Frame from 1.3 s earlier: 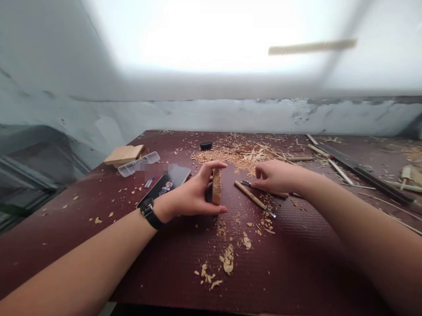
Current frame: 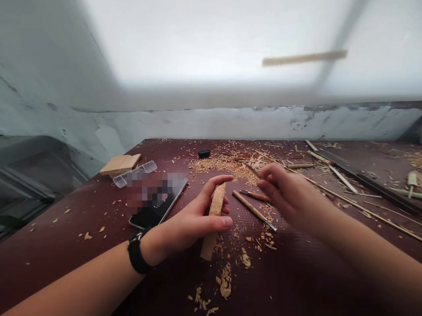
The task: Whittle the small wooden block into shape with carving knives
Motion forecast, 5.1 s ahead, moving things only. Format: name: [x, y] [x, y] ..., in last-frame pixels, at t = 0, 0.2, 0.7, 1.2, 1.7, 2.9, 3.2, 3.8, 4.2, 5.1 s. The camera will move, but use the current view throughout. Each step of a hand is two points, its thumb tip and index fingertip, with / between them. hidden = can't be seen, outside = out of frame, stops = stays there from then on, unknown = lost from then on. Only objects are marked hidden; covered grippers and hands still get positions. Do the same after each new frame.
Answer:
small wooden block with rounded carved edge: [214, 219] [213, 223] [216, 219] [215, 228] [218, 226] [217, 228] [217, 224] [220, 226] [219, 223] [218, 222]
yellow utility knife with wide blade: [262, 178] [233, 213] [230, 225] [233, 220] [227, 238] [225, 238] [226, 233] [225, 241] [225, 235] [233, 235]
left hand: [233, 220]/[229, 179] [236, 228]/[231, 184] [240, 241]/[230, 178] [237, 234]/[228, 190] [242, 259]/[233, 191] [241, 256]/[236, 199] [242, 246]/[233, 199] [241, 271]/[240, 203] [243, 255]/[233, 201] [227, 256]/[244, 195]
right hand: [256, 183]/[263, 186] [231, 222]/[239, 228] [232, 229]/[248, 237] [237, 225]/[251, 236] [221, 250]/[245, 248] [241, 235]/[247, 244] [245, 231]/[246, 245] [247, 237]/[240, 241] [253, 237]/[246, 246] [226, 247]/[248, 238]

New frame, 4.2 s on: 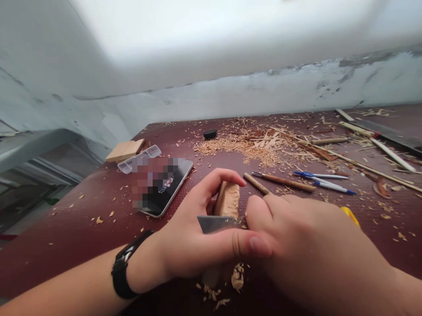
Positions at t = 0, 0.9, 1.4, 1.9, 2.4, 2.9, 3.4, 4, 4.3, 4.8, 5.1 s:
small wooden block with rounded carved edge: [226, 213] [225, 212] [231, 207] [228, 205] [228, 215] [229, 211] [228, 215] [233, 220] [221, 232] [224, 191] [225, 202]
yellow utility knife with wide blade: [234, 225] [244, 224] [245, 223] [247, 217] [234, 228] [236, 226] [233, 228] [236, 239] [260, 185] [266, 158] [262, 184]
left hand: [258, 255]/[244, 186] [237, 253]/[258, 178] [246, 226]/[249, 181] [242, 223]/[243, 181] [246, 245]/[254, 194] [254, 244]/[248, 186] [253, 240]/[240, 173] [261, 312]/[244, 199] [231, 184]/[235, 194] [213, 154]/[220, 171] [220, 163]/[228, 177]
right hand: [271, 230]/[260, 240] [236, 237]/[262, 229] [276, 233]/[266, 239] [268, 229]/[267, 239] [275, 229]/[260, 235] [264, 232]/[260, 239] [278, 238]/[269, 250] [235, 243]/[255, 242] [243, 209]/[268, 199] [264, 164]/[256, 160] [247, 198]/[253, 186]

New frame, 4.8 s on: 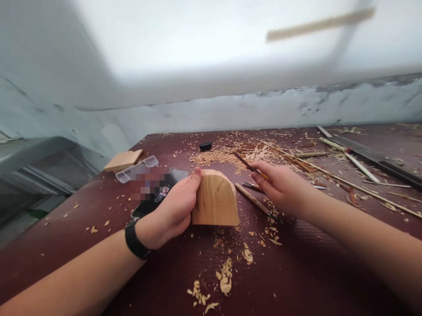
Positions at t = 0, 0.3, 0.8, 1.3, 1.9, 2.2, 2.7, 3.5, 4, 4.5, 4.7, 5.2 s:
small wooden block with rounded carved edge: [216, 200] [217, 210] [222, 217] [209, 219] [209, 224] [207, 231] [212, 227] [216, 217] [220, 218] stops
yellow utility knife with wide blade: [254, 170] [248, 193] [233, 196] [228, 203] [226, 211] [230, 208] [232, 222] [239, 231] [240, 242] [243, 241] [243, 236] [243, 242]
left hand: [206, 166]/[213, 181] [212, 175]/[220, 187] [236, 219]/[229, 180] [237, 210]/[222, 182] [242, 222]/[228, 185] [243, 227]/[227, 190] [247, 244]/[229, 187] [241, 253]/[224, 197] [244, 269]/[224, 181] [248, 263]/[231, 190] [247, 259]/[232, 195] [246, 274]/[229, 182]
right hand: [251, 175]/[245, 172] [234, 206]/[241, 196] [217, 229]/[240, 207] [218, 237]/[242, 215] [219, 230]/[248, 218] [226, 222]/[250, 218] [244, 224]/[258, 234] [272, 227]/[264, 240] [266, 228]/[262, 244] [270, 231]/[267, 243] [250, 219]/[260, 228] [270, 234]/[266, 244]

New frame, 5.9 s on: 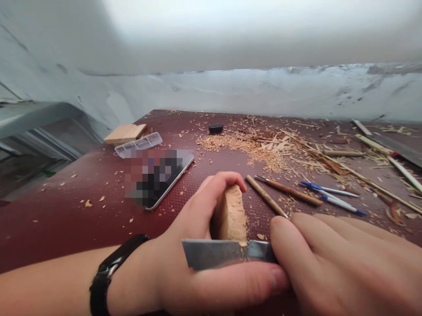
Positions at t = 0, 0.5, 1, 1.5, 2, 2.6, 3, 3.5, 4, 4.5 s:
small wooden block with rounded carved edge: [232, 223] [229, 235] [233, 241] [233, 234] [234, 223] [239, 236] [236, 230] [230, 222] [235, 238] [232, 237]
yellow utility knife with wide blade: [260, 251] [260, 240] [273, 232] [255, 272] [255, 245] [257, 267] [258, 251] [258, 261] [259, 273] [260, 264]
left hand: [268, 285]/[244, 187] [281, 312]/[257, 198] outside/[268, 205] [266, 306]/[265, 187] [271, 302]/[272, 206] outside/[281, 208] [274, 279]/[273, 210] [281, 261]/[252, 216] outside/[280, 217] [276, 306]/[254, 216]
right hand: [297, 250]/[293, 273] [281, 249]/[297, 262] [264, 263]/[302, 253] [290, 255]/[286, 276] [272, 248]/[275, 254] [284, 256]/[280, 261] [294, 258]/[285, 268] unknown

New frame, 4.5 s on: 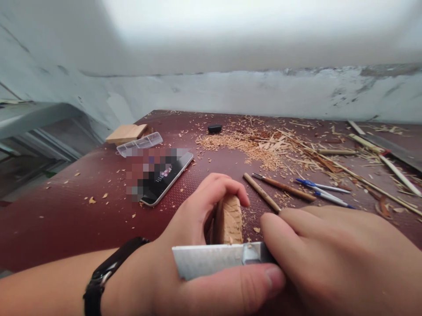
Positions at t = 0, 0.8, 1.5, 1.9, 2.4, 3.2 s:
small wooden block with rounded carved edge: [228, 226] [223, 218] [227, 227] [226, 230] [224, 231] [225, 241]
yellow utility knife with wide blade: [254, 253] [251, 242] [252, 252] [255, 258] [258, 256] [252, 268]
left hand: [266, 284]/[248, 207] [265, 295]/[243, 209] [271, 281]/[240, 216] [271, 282]/[236, 219] [276, 284]/[226, 219] [268, 299]/[249, 224]
right hand: [289, 253]/[289, 266] [277, 250]/[285, 262] [290, 256]/[282, 268] [299, 264]/[295, 285] [301, 263]/[304, 300] [285, 260]/[280, 271]

